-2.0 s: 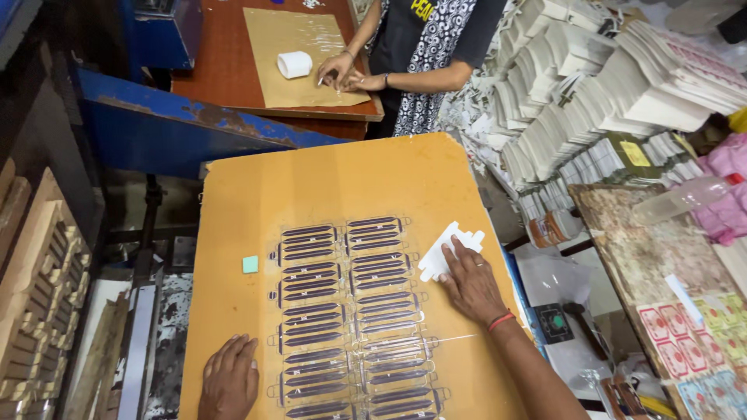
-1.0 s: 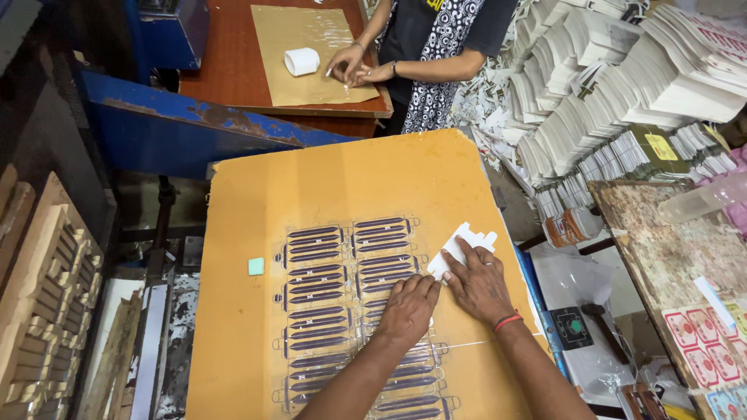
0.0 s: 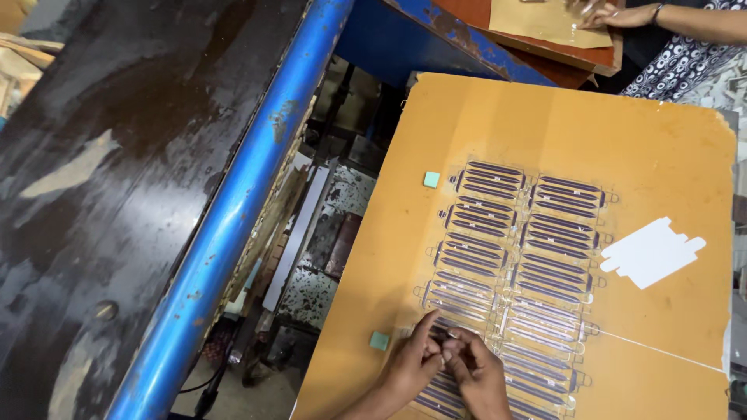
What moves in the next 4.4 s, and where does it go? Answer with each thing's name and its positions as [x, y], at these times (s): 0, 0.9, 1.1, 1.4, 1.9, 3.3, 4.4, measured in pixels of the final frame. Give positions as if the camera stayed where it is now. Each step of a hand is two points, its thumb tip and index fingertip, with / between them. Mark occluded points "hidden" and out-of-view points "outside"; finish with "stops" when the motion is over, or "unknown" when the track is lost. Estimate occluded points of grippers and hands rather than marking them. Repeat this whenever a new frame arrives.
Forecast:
small clear tape strip: [444, 348] [427, 259] stops
left hand: [442, 357]/[434, 307] [409, 281]/[420, 265] [409, 281]/[420, 263] [410, 280]/[422, 259] [412, 278]/[423, 257] [410, 279]/[419, 258] [417, 280]/[425, 259]
right hand: [447, 353]/[450, 334] [433, 247]/[426, 221] [432, 248]/[425, 222] [430, 248]/[424, 223] [444, 247]/[435, 226] [438, 248]/[436, 224] [438, 243]/[438, 218]

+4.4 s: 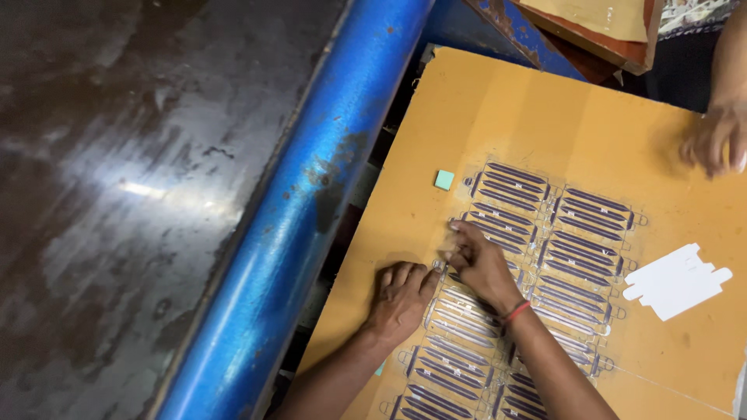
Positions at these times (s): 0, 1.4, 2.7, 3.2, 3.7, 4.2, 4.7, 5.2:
left hand: [424, 293]/[435, 271] [424, 293]/[434, 272] [421, 284]/[434, 266] [422, 285]/[435, 266] [422, 287]/[435, 266] [423, 288]/[433, 269] [420, 280]/[430, 268] [386, 286]/[401, 272]
right hand: [451, 255]/[454, 226] [454, 266]/[455, 259] [445, 264]/[452, 260] [448, 264]/[454, 261] [453, 245]/[461, 246] [453, 249]/[457, 245] [486, 277]/[495, 264] [668, 320]/[698, 298]

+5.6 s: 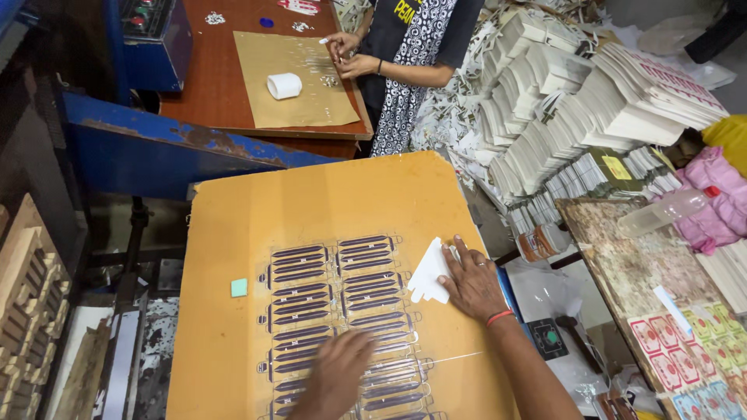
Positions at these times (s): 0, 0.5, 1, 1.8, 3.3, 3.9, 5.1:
small clear tape strip: hidden [414, 309] outside outside outside [272, 411] [272, 391]
left hand: [346, 362]/[366, 339] [401, 333]/[413, 308] outside/[306, 391] outside outside outside/[263, 419] outside/[266, 396]
right hand: [441, 278]/[447, 247] [502, 275]/[463, 268] [368, 403]/[324, 412] outside outside/[297, 418] [282, 398]/[274, 366] [274, 378]/[265, 354]

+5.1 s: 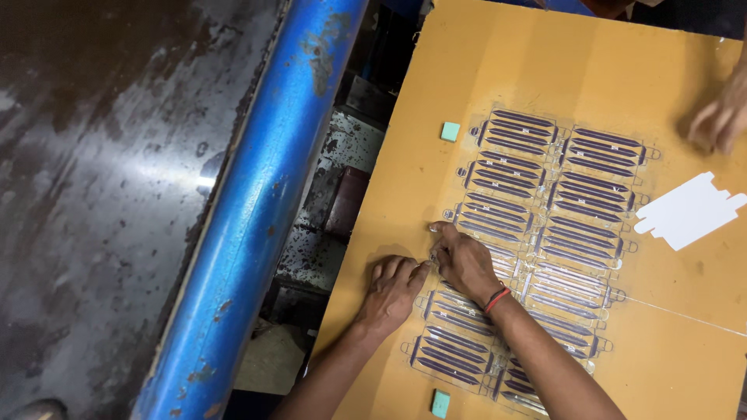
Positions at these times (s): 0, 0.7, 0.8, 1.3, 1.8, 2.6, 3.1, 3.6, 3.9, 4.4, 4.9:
small clear tape strip: [433, 261] [438, 262] [437, 261] [436, 261] [437, 264] [436, 292] [444, 301] [439, 272] [435, 267] [435, 266] [438, 262]
left hand: [413, 286]/[425, 262] [414, 285]/[430, 260] [414, 287]/[429, 262] [416, 288]/[430, 261] [417, 290]/[431, 265] [426, 308]/[420, 259] [437, 305]/[436, 302] [428, 294]/[432, 278] [420, 296]/[428, 273] stops
right hand: [438, 251]/[437, 225] [442, 247]/[440, 227] [440, 252]/[437, 230] [440, 249]/[438, 228] [443, 249]/[439, 230] [445, 294]/[447, 268] [454, 305]/[459, 290] [454, 273]/[458, 250] [445, 258]/[446, 232] [442, 258]/[444, 231] [450, 259]/[447, 247]

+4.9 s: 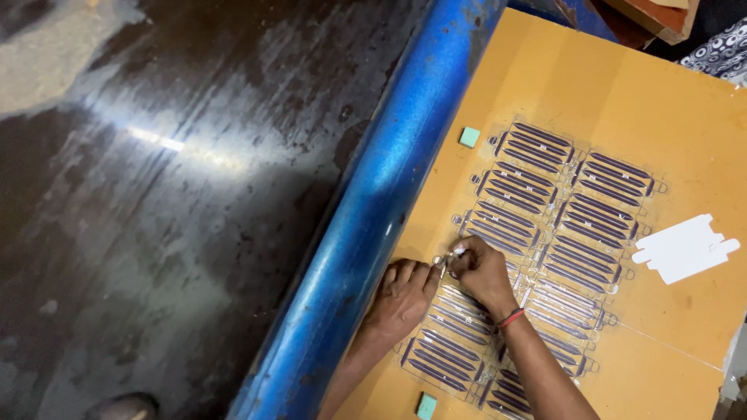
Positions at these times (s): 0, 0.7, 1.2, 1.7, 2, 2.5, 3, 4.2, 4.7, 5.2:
left hand: [422, 288]/[433, 268] [418, 289]/[430, 268] [416, 287]/[429, 267] [416, 289]/[429, 270] [416, 289]/[429, 270] [412, 282]/[426, 263] [411, 278]/[431, 268] [412, 275]/[430, 264] [389, 263]/[398, 246] [419, 288]/[433, 279]
right hand: [456, 262]/[455, 250] [444, 261]/[450, 261] [447, 261]/[452, 260] [443, 260]/[450, 260] [446, 260]/[450, 260] [453, 255]/[458, 251] [440, 309]/[441, 296] [442, 308]/[443, 296] [464, 349]/[459, 341] [462, 306]/[455, 292]

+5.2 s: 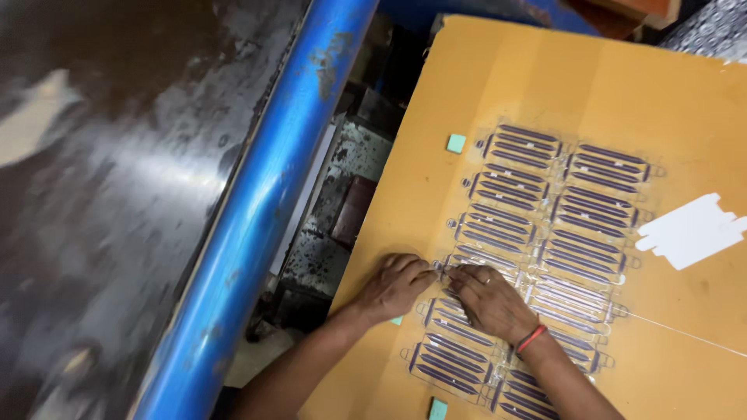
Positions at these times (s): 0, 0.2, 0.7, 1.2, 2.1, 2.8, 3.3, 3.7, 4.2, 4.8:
small clear tape strip: hidden hidden hidden hidden hidden [554, 299] [439, 358] [424, 368] [425, 345] [426, 328]
left hand: [419, 286]/[432, 275] [421, 288]/[430, 270] [419, 289]/[429, 269] [419, 292]/[429, 272] [570, 280]/[604, 264] [538, 332]/[538, 277] [439, 373]/[427, 319] [427, 377]/[415, 330] [416, 358]/[410, 317] [424, 337]/[419, 329]
right hand: [462, 297]/[453, 284] [462, 290]/[453, 281] [459, 292]/[447, 278] [458, 298]/[446, 281] [704, 262]/[738, 234] [650, 336]/[602, 322] [450, 364]/[440, 358] [430, 376]/[429, 353] [438, 340]/[443, 318] [438, 319]/[442, 304]

